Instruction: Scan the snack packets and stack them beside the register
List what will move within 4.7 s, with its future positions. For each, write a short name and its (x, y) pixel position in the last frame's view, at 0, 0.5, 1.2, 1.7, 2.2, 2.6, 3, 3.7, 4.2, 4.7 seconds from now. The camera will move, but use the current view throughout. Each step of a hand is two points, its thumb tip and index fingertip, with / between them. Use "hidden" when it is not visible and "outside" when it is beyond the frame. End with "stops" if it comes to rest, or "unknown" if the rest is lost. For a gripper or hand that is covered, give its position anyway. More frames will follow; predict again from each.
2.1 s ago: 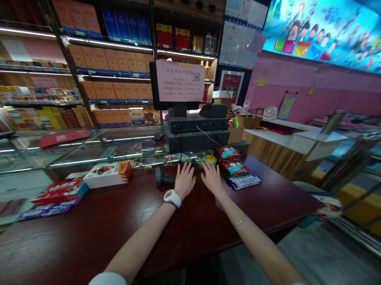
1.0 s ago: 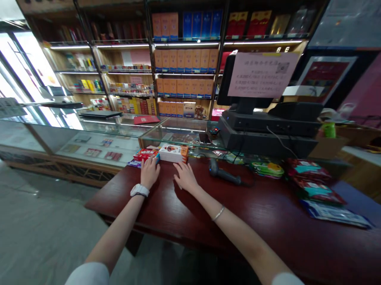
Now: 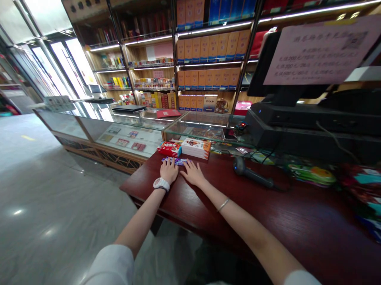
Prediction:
purple candy stick: hidden (185, 164) (194, 166) (226, 158) (250, 159) (249, 162) (250, 163) (240, 157) (238, 157) (233, 154)
black barcode scanner: (250, 173) (250, 173) (250, 173) (250, 173) (250, 173) (250, 173) (250, 173) (248, 170) (244, 171) (261, 176)
left hand: (176, 165)/(174, 158) (180, 167)/(183, 162) (189, 169)/(192, 165) (220, 161)/(223, 156) (241, 160)/(244, 157) (243, 164)/(245, 161) (243, 165)/(244, 164) (232, 159)/(232, 159) (230, 159)/(230, 159) (227, 158)/(227, 157)
right hand: (181, 171)/(183, 162) (188, 173)/(186, 164) (200, 168)/(197, 169) (235, 162)/(230, 161) (258, 165)/(253, 162) (259, 166)/(253, 164) (259, 167)/(254, 165) (248, 177)/(252, 162) (250, 178)/(244, 166) (265, 185)/(261, 171)

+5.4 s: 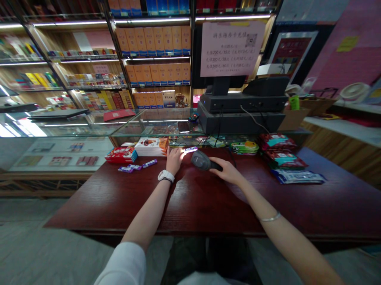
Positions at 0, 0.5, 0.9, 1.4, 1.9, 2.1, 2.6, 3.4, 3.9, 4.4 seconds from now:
purple candy stick: (190, 150) (190, 149) (187, 147) (188, 144) (190, 146) (193, 147) (202, 149) (249, 152) (252, 157) (251, 160)
black barcode scanner: (205, 162) (205, 164) (201, 160) (189, 157) (194, 159) stops
left hand: (184, 153)/(185, 154) (184, 153)/(185, 153) (181, 151)/(182, 150) (181, 149)/(182, 149) (183, 151)/(184, 150) (186, 152)/(187, 151) (195, 154)/(196, 152) (241, 162)/(247, 155) (247, 170)/(250, 161) (250, 170)/(249, 163)
right hand: (210, 169)/(206, 159) (209, 171)/(205, 160) (204, 168)/(201, 157) (192, 163)/(191, 154) (198, 156)/(197, 151) (202, 153)/(200, 146) (211, 155)/(207, 148) (252, 167)/(250, 156) (256, 170)/(253, 160) (256, 171)/(254, 162)

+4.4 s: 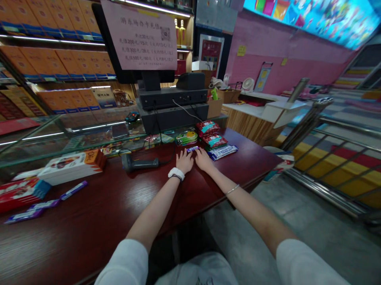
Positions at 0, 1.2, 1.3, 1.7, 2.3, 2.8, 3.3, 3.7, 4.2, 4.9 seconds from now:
left hand: (192, 158)/(192, 152) (192, 154)/(193, 148) (192, 154)/(193, 148) (192, 154)/(190, 148) (163, 157)/(160, 147) (113, 178)/(112, 169) (58, 204)/(66, 195) (61, 207)/(65, 194) (61, 206)/(66, 202) (58, 197)/(64, 192)
right hand: (198, 157)/(196, 149) (195, 153)/(192, 145) (195, 153)/(192, 145) (195, 150)/(194, 144) (174, 157)/(174, 146) (130, 179)/(125, 163) (94, 197)/(84, 185) (81, 197)/(75, 186) (83, 193)/(79, 187) (87, 182)/(81, 180)

